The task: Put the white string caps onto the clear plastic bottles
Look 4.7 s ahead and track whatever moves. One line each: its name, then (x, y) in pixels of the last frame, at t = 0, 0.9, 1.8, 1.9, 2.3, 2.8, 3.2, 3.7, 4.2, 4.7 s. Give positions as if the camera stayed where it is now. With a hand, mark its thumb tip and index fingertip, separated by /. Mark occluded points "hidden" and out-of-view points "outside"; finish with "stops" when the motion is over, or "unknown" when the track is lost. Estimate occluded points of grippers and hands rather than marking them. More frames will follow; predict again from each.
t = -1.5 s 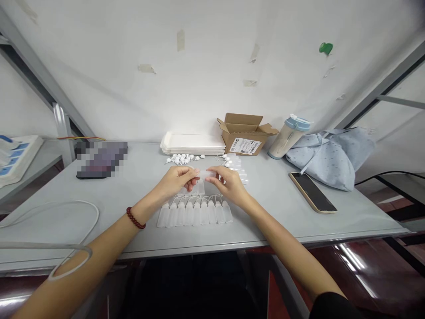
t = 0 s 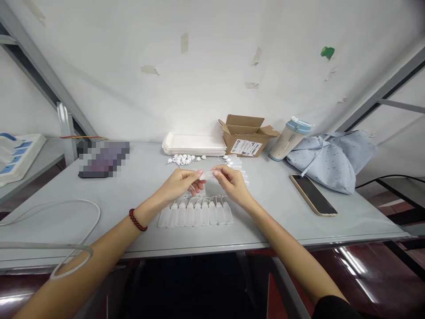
clear plastic bottle: (210, 175) (211, 179) (238, 165) (240, 164) (239, 167) (239, 166) (238, 166) stops
clear plastic bottle: (202, 188) (202, 188) (202, 188) (202, 188) (202, 188) (202, 188) (202, 188) (203, 188) (207, 186) (209, 180)
white string cap: (201, 175) (203, 180) (228, 165) (230, 164) (230, 165) (229, 165) hidden hidden hidden hidden
white string cap: hidden hidden hidden hidden hidden hidden hidden (172, 165) (178, 162) (195, 175)
left hand: (205, 171)/(204, 187) (208, 181)/(202, 190) (176, 162)/(179, 163) (168, 161)/(172, 160) (170, 164)/(176, 162) (168, 165)/(173, 164) (166, 166)/(170, 167) (173, 167)/(172, 167) (181, 163)/(179, 165) (198, 179)/(193, 174)
right hand: (213, 171)/(211, 175) (212, 172)/(214, 181) (236, 159)/(234, 160) (239, 160)/(237, 161) (239, 165)/(238, 164) (242, 168)/(238, 164) (234, 167)/(230, 163) (206, 187)/(200, 188) (207, 187)/(202, 190) (208, 187)/(204, 188)

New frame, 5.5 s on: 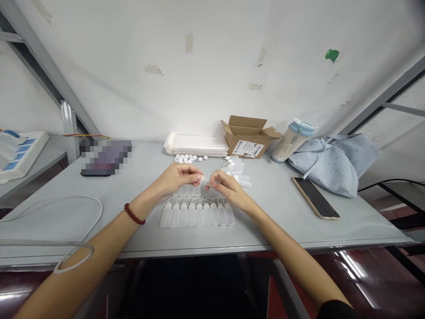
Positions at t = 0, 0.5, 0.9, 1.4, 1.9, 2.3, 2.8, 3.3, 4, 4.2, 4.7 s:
left hand: (203, 177)/(202, 176) (204, 179)/(204, 175) (207, 180)/(206, 178) (209, 182)/(208, 181) (210, 180)/(205, 185) (208, 177)/(200, 190) (208, 180)/(205, 185) (210, 179)/(207, 189) (205, 184)/(204, 187) (207, 184)/(205, 187) (209, 179)/(200, 191)
right hand: (213, 183)/(212, 186) (212, 183)/(214, 183) (214, 179)/(216, 180) (216, 177)/(218, 179) (216, 177)/(218, 179) (215, 177)/(218, 178) (213, 177)/(213, 176) (216, 175)/(215, 175) (214, 176)/(213, 178) (215, 173)/(216, 180) (212, 179)/(208, 179)

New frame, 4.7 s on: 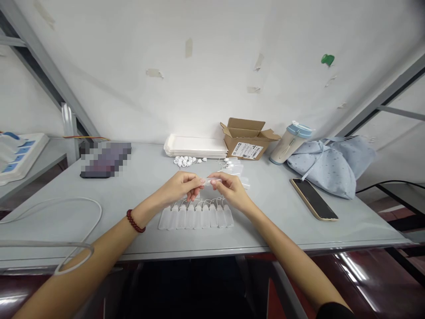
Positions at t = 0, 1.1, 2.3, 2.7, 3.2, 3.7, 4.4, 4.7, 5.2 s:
clear plastic bottle: (212, 182) (242, 165) (241, 168) (241, 168) (241, 168) hidden hidden hidden hidden
clear plastic bottle: (228, 216) (228, 216) (228, 216) (229, 216) (236, 208) (220, 179) (213, 183) stops
white string cap: (204, 183) (231, 164) hidden hidden hidden hidden hidden hidden hidden
white string cap: hidden hidden hidden (178, 166) (174, 165) (200, 172) (204, 179) stops
left hand: (208, 180)/(199, 192) (176, 167)/(182, 164) (169, 172)/(184, 168) (172, 169)/(183, 169) (173, 167)/(176, 163) (202, 174)/(199, 172) (208, 179)/(204, 181) (207, 179)/(197, 187) (206, 183)/(202, 184)
right hand: (211, 180)/(207, 181) (241, 161)/(242, 161) (223, 190)/(224, 194) (228, 215)/(240, 217) (231, 206)/(242, 210) (214, 183)/(218, 182) (207, 187)/(210, 183) (206, 188)/(208, 183) (208, 185)/(210, 182)

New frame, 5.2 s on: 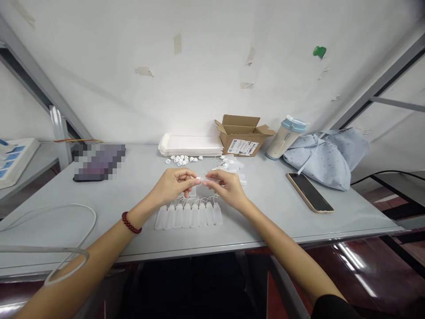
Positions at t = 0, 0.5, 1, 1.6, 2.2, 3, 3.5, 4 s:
left hand: (201, 181)/(198, 183) (203, 183)/(200, 182) (202, 179)/(192, 191) (201, 178)/(199, 183) (203, 183)/(205, 182) (201, 176)/(195, 189) (201, 176)/(197, 190) (202, 180)/(199, 188)
right hand: (203, 183)/(205, 180) (205, 180)/(207, 180) (205, 180)/(208, 180) (206, 178)/(208, 180) (207, 177)/(209, 179) (209, 175)/(208, 180) (210, 172)/(208, 179) (211, 171)/(210, 182)

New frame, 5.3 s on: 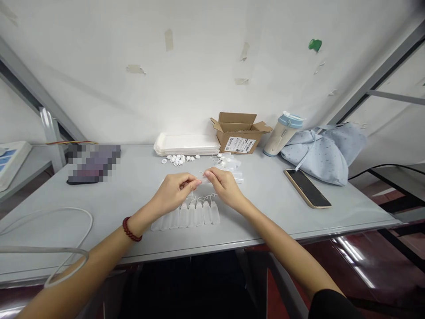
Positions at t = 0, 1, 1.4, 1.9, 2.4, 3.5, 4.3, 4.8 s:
clear plastic bottle: (208, 178) (234, 163) (233, 162) (229, 161) (229, 161) hidden hidden hidden
clear plastic bottle: (214, 214) (214, 214) (214, 214) (214, 214) (222, 211) (207, 183) stops
white string cap: (200, 181) (224, 163) (223, 162) hidden hidden hidden hidden hidden
white string cap: hidden hidden hidden (164, 168) (170, 168) (195, 181) (197, 182) (198, 184)
left hand: (201, 182)/(197, 190) (164, 166)/(171, 164) (160, 167)/(167, 165) (164, 169)/(166, 164) (171, 171)/(171, 166) (199, 180)/(198, 183) (201, 185)/(199, 182) (201, 184)/(199, 187)
right hand: (206, 171)/(206, 183) (234, 162)/(234, 160) (236, 162)/(235, 160) (213, 196)/(212, 199) (219, 208)/(218, 212) (205, 185)/(208, 184) (202, 183)/(208, 182) (201, 183)/(209, 181)

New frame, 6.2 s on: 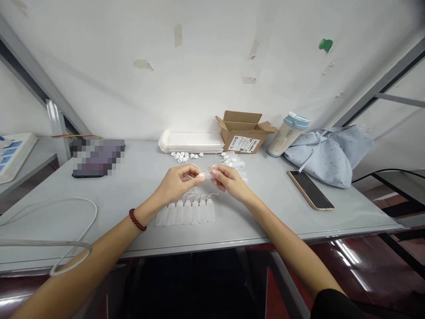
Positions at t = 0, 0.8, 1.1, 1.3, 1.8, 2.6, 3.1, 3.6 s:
clear plastic bottle: (209, 175) (209, 175) (211, 175) (213, 174) (240, 168) (238, 167) stops
white string cap: (201, 175) (201, 177) (203, 177) (204, 176) (230, 168) (229, 166) stops
left hand: (206, 178)/(202, 178) (206, 178)/(200, 188) (205, 179)/(200, 188) (204, 177)/(202, 183) (175, 162)/(178, 164) (174, 166)/(185, 161) (175, 166)/(181, 166) (178, 165)/(178, 170)
right hand: (211, 170)/(210, 176) (210, 171)/(209, 177) (210, 171)/(210, 178) (214, 171)/(212, 175) (239, 169)/(237, 167) (230, 171)/(228, 173) (216, 211)/(208, 216) (216, 212)/(211, 216)

